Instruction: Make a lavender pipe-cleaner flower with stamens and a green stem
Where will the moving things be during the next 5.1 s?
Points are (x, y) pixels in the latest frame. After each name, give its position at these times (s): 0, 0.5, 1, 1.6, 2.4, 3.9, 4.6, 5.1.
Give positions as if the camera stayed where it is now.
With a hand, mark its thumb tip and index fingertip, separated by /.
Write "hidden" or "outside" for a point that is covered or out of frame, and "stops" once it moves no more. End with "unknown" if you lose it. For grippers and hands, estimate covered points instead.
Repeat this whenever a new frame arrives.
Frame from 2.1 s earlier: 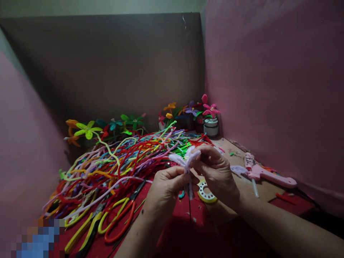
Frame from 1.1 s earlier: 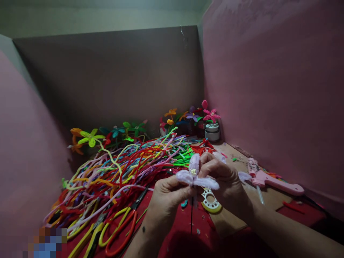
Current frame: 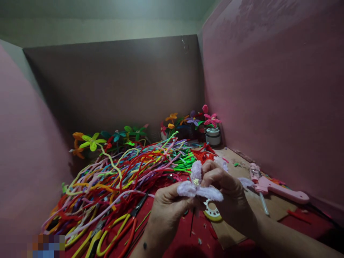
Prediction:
lavender pipe-cleaner flower: (197, 186) (194, 185) (198, 189) (192, 176) (195, 175) (180, 166) (172, 166) (185, 169)
lavender pipe-cleaner petal: (221, 163) (221, 163) (221, 163) (221, 163) (221, 163) (221, 163) (209, 160) (202, 167)
left hand: (198, 198)/(201, 204) (197, 195)/(198, 203) (200, 197)/(200, 207) (190, 190)/(192, 190) (194, 188)/(200, 189) (186, 178)/(183, 181) (179, 178)/(181, 173) (192, 183)/(192, 183)
right hand: (203, 187)/(206, 193) (195, 194)/(194, 196) (197, 198)/(198, 203) (192, 193)/(191, 187) (194, 188)/(197, 196) (228, 172)/(229, 175) (210, 174)/(208, 168) (199, 180)/(198, 177)

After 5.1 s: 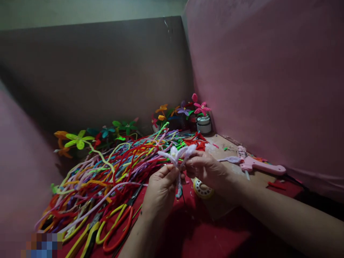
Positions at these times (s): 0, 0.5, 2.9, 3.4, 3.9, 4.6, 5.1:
lavender pipe-cleaner flower: (174, 156) (167, 160) (145, 149) stops
lavender pipe-cleaner petal: (189, 152) (180, 158) (154, 144) (150, 147) (152, 148) stops
pink hot glue gun: (250, 163) (250, 163) (190, 150) (189, 153) (189, 156) (191, 156) (192, 157)
left hand: (180, 168)/(181, 168) (175, 168)/(174, 169) (152, 159)/(151, 159) (151, 160)/(149, 160) (153, 160)/(152, 160) stops
right hand: (187, 164)/(186, 162) (185, 157)/(186, 154) (189, 166)/(189, 171) unknown

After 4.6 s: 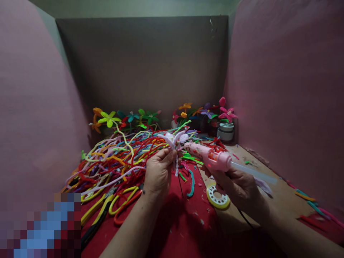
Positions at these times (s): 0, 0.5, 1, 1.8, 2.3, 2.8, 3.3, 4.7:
lavender pipe-cleaner flower: (171, 140) (172, 140) (172, 141) (172, 141) (172, 141) (172, 141) (165, 138) (176, 142)
lavender pipe-cleaner petal: (184, 138) (183, 138) (183, 138) (184, 139) (183, 139) (184, 139) (177, 134) (189, 139)
pink hot glue gun: (213, 158) (214, 159) (214, 160) (216, 159) (214, 160) (215, 160) (206, 166) (286, 191)
left hand: (178, 151)/(176, 150) (178, 152)/(176, 152) (178, 152)/(178, 152) (178, 151)/(178, 151) (178, 151)/(177, 151) (178, 152)/(178, 151) (171, 148)/(170, 148) (181, 152)/(179, 151)
right hand: (212, 171)/(204, 167) (213, 174)/(207, 170) (214, 174)/(208, 173) (214, 174)/(207, 174) (214, 175)/(208, 175) (214, 175)/(209, 179) (210, 177)/(206, 154) (295, 194)/(283, 178)

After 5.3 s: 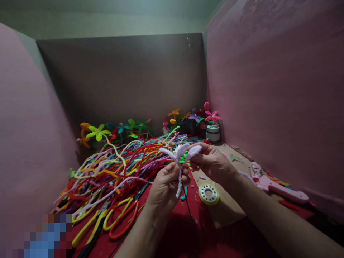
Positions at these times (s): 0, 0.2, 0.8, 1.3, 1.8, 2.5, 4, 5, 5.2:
lavender pipe-cleaner flower: (177, 154) (177, 154) (182, 154) (185, 158) (188, 160) (188, 159) (189, 162) (172, 153) (170, 154)
lavender pipe-cleaner petal: (193, 152) (195, 153) (198, 155) (198, 158) (199, 161) (198, 156) (200, 163) hidden hidden
lavender pipe-cleaner petal: (246, 176) (246, 176) (246, 176) (246, 176) (246, 176) (246, 176) (246, 176) (223, 171) (223, 155)
left hand: (181, 167)/(183, 166) (181, 167)/(183, 168) (186, 167)/(188, 172) (189, 170)/(189, 176) (194, 173)/(193, 179) (194, 174)/(196, 172) (190, 176)/(192, 175) (182, 164)/(180, 170) (177, 163)/(175, 164)
right hand: (193, 157)/(191, 152) (192, 162)/(191, 154) (197, 157)/(198, 162) (193, 162)/(195, 162) (193, 164)/(196, 164) (191, 166)/(194, 164) (191, 169)/(190, 173) (230, 167)/(229, 169) (229, 160)/(226, 164)

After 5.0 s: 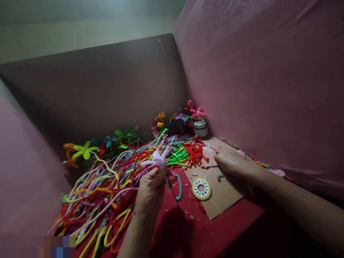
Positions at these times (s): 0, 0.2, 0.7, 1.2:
lavender pipe-cleaner flower: (157, 161) (156, 161) (165, 165) (169, 165)
lavender pipe-cleaner petal: (212, 166) (209, 151) (181, 151) (186, 158)
left hand: (167, 169)/(168, 175) (164, 169)/(163, 170) (176, 174)/(177, 173) (178, 175)/(181, 179)
right hand: (218, 160)/(218, 162) (215, 154)/(214, 158) (181, 169)/(178, 174) (187, 150)/(187, 149)

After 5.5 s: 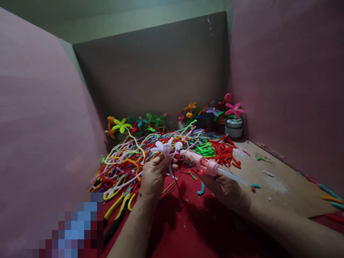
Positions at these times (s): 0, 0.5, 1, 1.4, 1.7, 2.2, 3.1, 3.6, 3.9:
pink hot glue gun: (205, 165) (205, 164) (204, 168) (205, 168) (200, 167) (203, 177) stops
right hand: (199, 175)/(192, 156) (199, 175)/(190, 155) (201, 178)/(197, 175) (202, 177)/(201, 177) (201, 176)/(197, 177) (202, 183)/(194, 165) (200, 185)/(192, 167) stops

